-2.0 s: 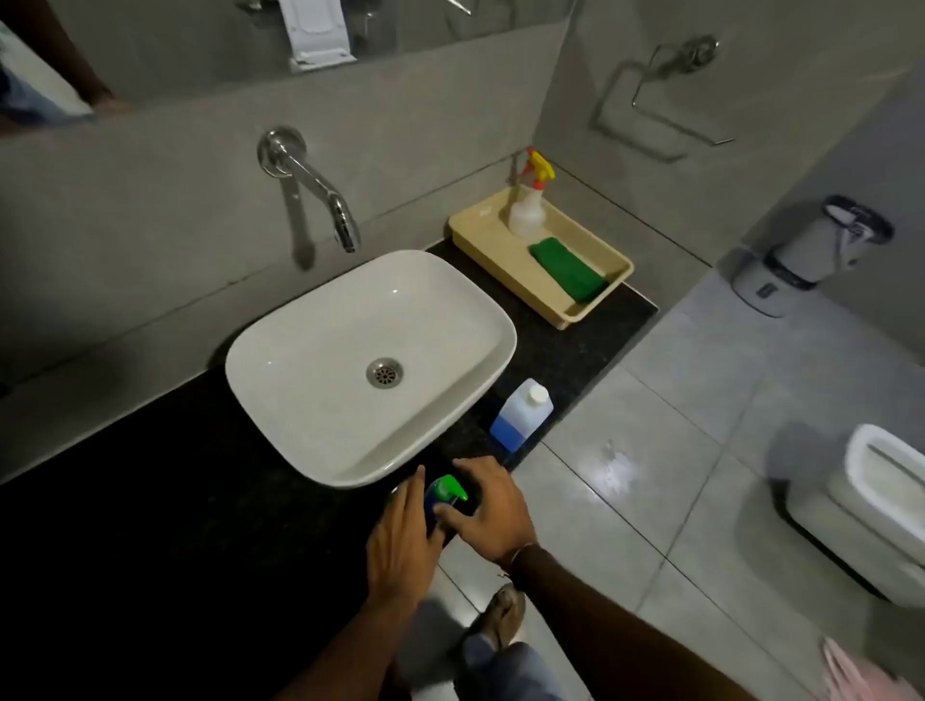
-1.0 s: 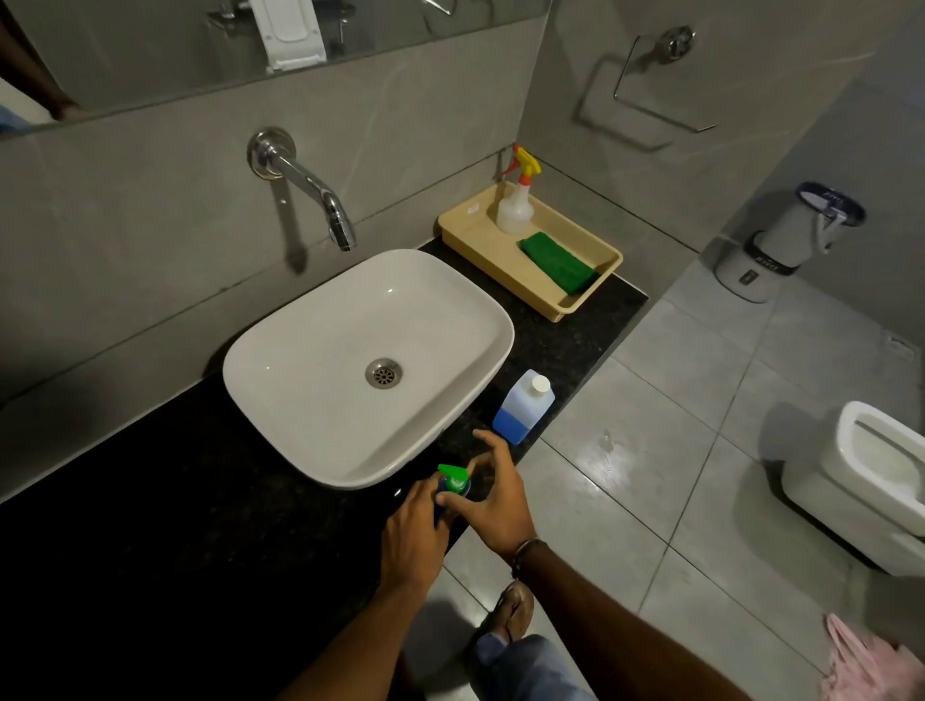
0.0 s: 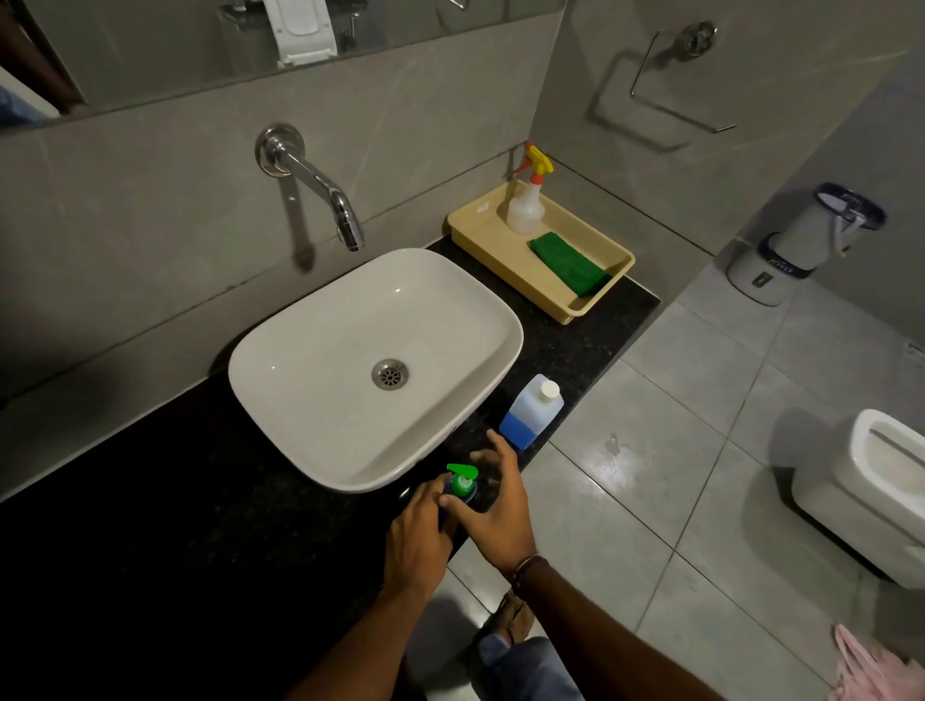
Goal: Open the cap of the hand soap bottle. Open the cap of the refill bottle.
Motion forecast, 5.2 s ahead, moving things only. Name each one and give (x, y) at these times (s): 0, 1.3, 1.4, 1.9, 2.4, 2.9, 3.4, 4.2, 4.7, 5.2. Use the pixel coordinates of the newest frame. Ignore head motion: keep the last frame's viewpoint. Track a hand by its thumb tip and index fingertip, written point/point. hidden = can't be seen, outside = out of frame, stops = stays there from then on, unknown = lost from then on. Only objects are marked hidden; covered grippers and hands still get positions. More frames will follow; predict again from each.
green pump head with tube: (462, 478) (458, 442) (460, 439) (464, 446) stops
small white screw cap: (549, 390) (549, 390) (549, 390) (549, 390) (549, 390) hidden hidden (557, 380) (556, 380) (574, 362)
left hand: (454, 516)/(447, 477) (465, 497)/(448, 474) (465, 498)/(447, 473) (486, 495)/(442, 448) (561, 425)/(525, 377) stops
right hand: (447, 497)/(487, 431) (463, 457)/(468, 440) (461, 454)/(465, 438) (475, 461)/(488, 437) (572, 414)/(573, 402) (542, 389)/(552, 388) (538, 390)/(547, 379) (531, 396)/(534, 364) (542, 394)/(541, 379) (567, 378)/(559, 363)

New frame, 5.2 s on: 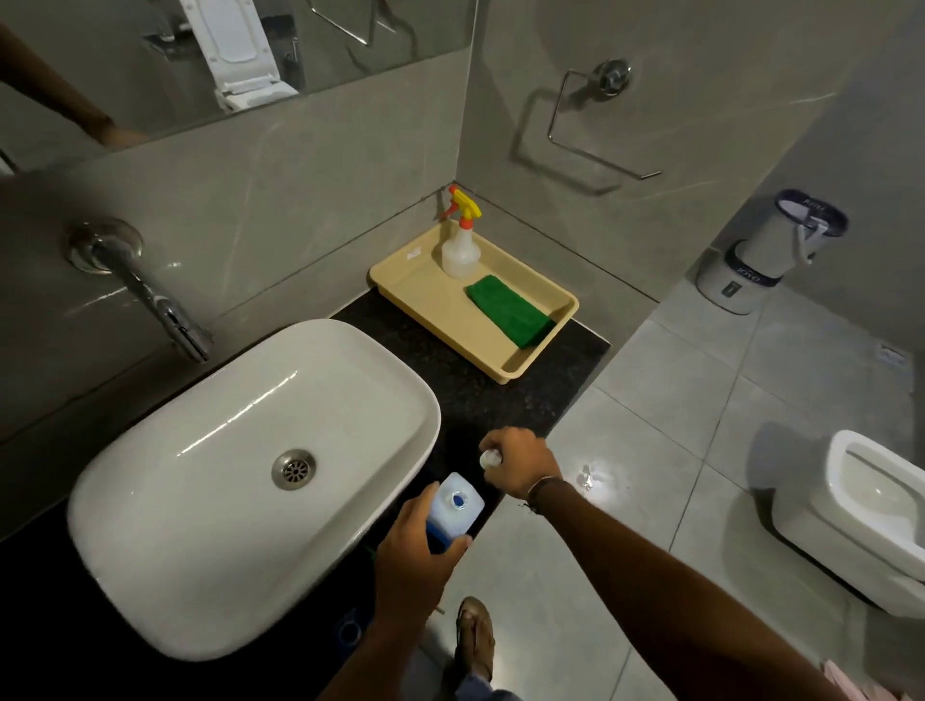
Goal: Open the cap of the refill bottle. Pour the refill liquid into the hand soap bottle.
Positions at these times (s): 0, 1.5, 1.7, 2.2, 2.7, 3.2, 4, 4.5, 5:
blue Dettol hand soap bottle: (348, 632) (348, 639) (351, 636) (238, 669) outside hidden hidden hidden hidden
translucent refill bottle of blue liquid: (452, 513) (455, 504) (454, 507) (405, 499) outside outside hidden hidden hidden
small white screw cap: (490, 458) hidden hidden hidden outside hidden hidden hidden hidden
left hand: (470, 542)/(437, 486) (374, 681)/(343, 611) (366, 669)/(351, 627) (281, 700)/(217, 674) outside unknown
right hand: (488, 471)/(481, 451) (420, 545)/(464, 479) (423, 537)/(457, 491) (359, 575)/(413, 488) outside unknown

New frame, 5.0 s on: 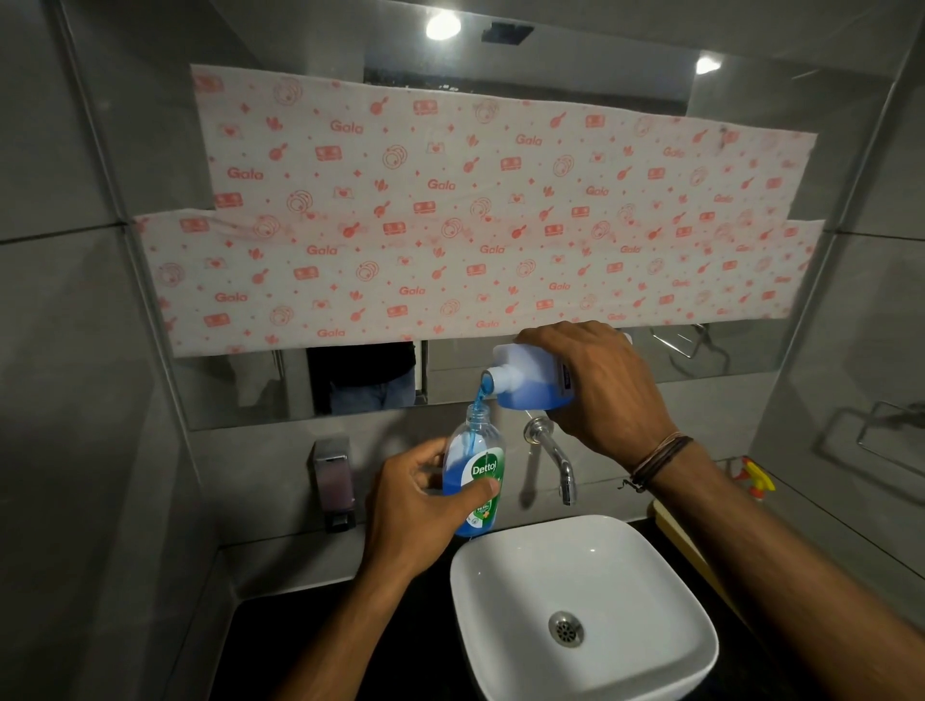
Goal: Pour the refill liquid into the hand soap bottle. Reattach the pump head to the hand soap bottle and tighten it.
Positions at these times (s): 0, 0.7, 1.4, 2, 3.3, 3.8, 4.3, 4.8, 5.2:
blue Dettol hand soap bottle: (474, 476) (471, 474) (467, 475) (463, 476) (462, 476) (463, 473) (482, 510) (577, 627) (608, 646)
translucent refill bottle of blue liquid: (532, 377) (532, 376) (528, 373) (525, 373) (524, 374) (523, 374) (540, 448) (687, 666) outside
left hand: (497, 485)/(478, 452) (494, 485)/(474, 451) (488, 486)/(467, 450) (484, 488)/(463, 451) (485, 487)/(463, 451) (485, 485)/(465, 448) (504, 528)/(486, 487) (598, 674)/(579, 610) (627, 699)/(611, 628)
right hand: (542, 402)/(526, 341) (540, 400)/(525, 339) (539, 398)/(521, 335) (540, 397)/(519, 333) (535, 398)/(518, 337) (535, 398)/(519, 338) (525, 493)/(545, 417) (660, 681)/(704, 641) outside

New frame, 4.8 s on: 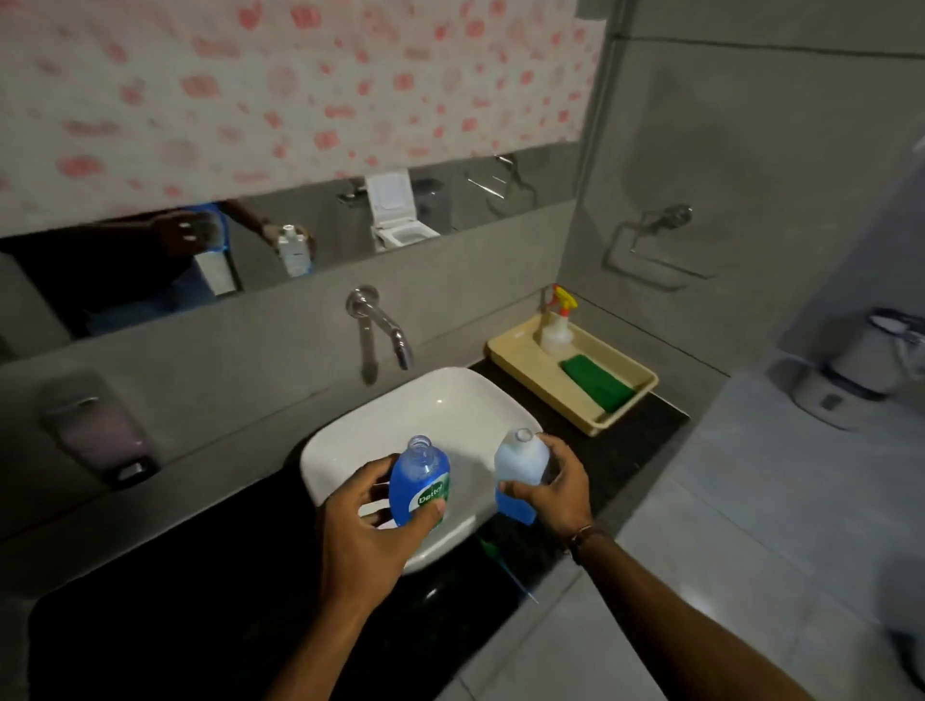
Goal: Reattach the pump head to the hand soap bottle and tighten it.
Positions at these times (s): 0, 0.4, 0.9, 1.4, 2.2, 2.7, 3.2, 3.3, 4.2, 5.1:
blue Dettol hand soap bottle: (419, 484) (452, 486) (447, 485) (431, 487) (419, 463) (400, 464) (379, 478) stops
green pump head with tube: (491, 552) (491, 552) (491, 552) (483, 540) (512, 297) (431, 337) (386, 420) (377, 417) (382, 415) (373, 413)
translucent refill bottle of blue liquid: (519, 474) (553, 496) (538, 492) (530, 520) stops
left hand: (444, 515)/(419, 469) (474, 520)/(452, 470) (469, 516)/(448, 472) (457, 511)/(428, 470) (441, 489)/(415, 449) (424, 488)/(396, 448) (412, 495)/(381, 456) (406, 497)/(375, 453) stops
right hand: (502, 490)/(532, 445) (535, 516)/(562, 487) (517, 528)/(561, 495) (483, 552)/(490, 530) (498, 319)/(500, 285) (406, 367)/(409, 329) (366, 455)/(374, 414) (362, 467)/(385, 411) (390, 441)/(392, 363) (364, 459)/(395, 369)

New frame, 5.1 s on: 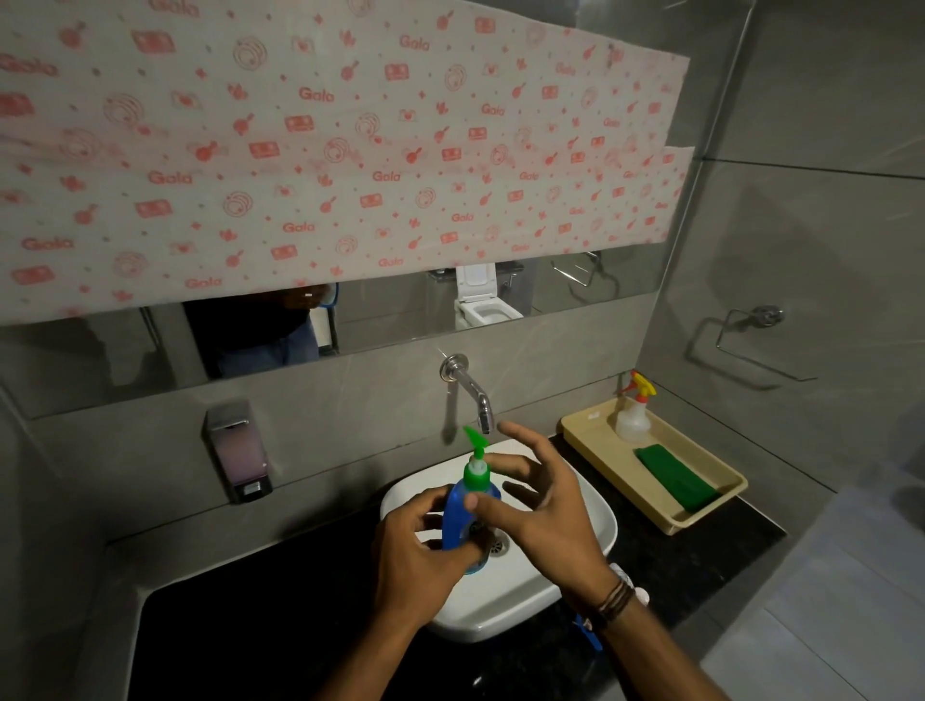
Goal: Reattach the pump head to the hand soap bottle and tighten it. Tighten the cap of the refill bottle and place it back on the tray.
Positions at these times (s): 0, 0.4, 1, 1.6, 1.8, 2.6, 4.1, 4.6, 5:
blue Dettol hand soap bottle: (467, 522) (468, 520) (461, 521) (449, 513) (447, 517) (362, 628) (369, 641) (364, 640) (360, 627)
green pump head with tube: (477, 463) (481, 456) (469, 462) (465, 453) (463, 454) (366, 609) (370, 617) (370, 616) (367, 604)
left hand: (488, 544)/(466, 498) (489, 539)/(469, 503) (482, 539)/(460, 498) (474, 537)/(451, 497) (468, 536)/(445, 496) (386, 638)/(365, 612) (425, 698)/(355, 663) (373, 667)/(355, 634) (363, 644)/(357, 613)
right hand: (466, 501)/(499, 428) (474, 479)/(485, 424) (474, 450)/(462, 413) (450, 445)/(461, 431) (436, 464)/(463, 424) (388, 645)/(365, 608) outside/(490, 695) (405, 669)/(406, 620) (381, 635)/(383, 602)

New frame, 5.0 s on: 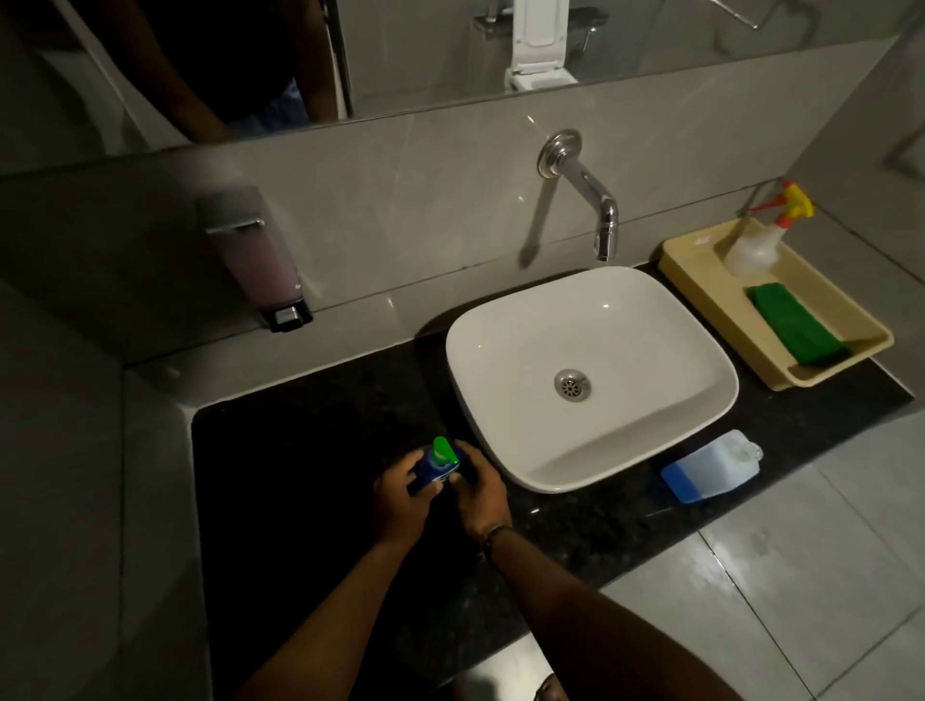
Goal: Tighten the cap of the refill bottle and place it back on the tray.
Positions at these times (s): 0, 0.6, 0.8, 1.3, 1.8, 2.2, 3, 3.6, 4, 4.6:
translucent refill bottle of blue liquid: (710, 467) (710, 467) (710, 467) (716, 467) (714, 468) (719, 471) (720, 472) (724, 468) (745, 461) (804, 273)
small white screw cap: (756, 461) (756, 461) (756, 461) (761, 450) (787, 432) (772, 436) (766, 444) (762, 449) (789, 443) (853, 233)
left hand: (437, 486)/(428, 455) (531, 580)/(508, 527) (670, 542)/(644, 484) (763, 494)/(738, 432) (751, 490)/(727, 432) (767, 495)/(737, 432) (766, 491)/(732, 439) (760, 495)/(733, 435) (785, 484)/(757, 423) (871, 280)/(838, 228)
right hand: (455, 479)/(455, 445) (565, 576)/(566, 558) (683, 566)/(685, 554) (754, 467)/(753, 445) (776, 438)/(770, 420) (768, 460)/(747, 434) (743, 441)/(743, 432) (780, 447)/(768, 429) (761, 477)/(767, 439) (827, 283)/(836, 253)

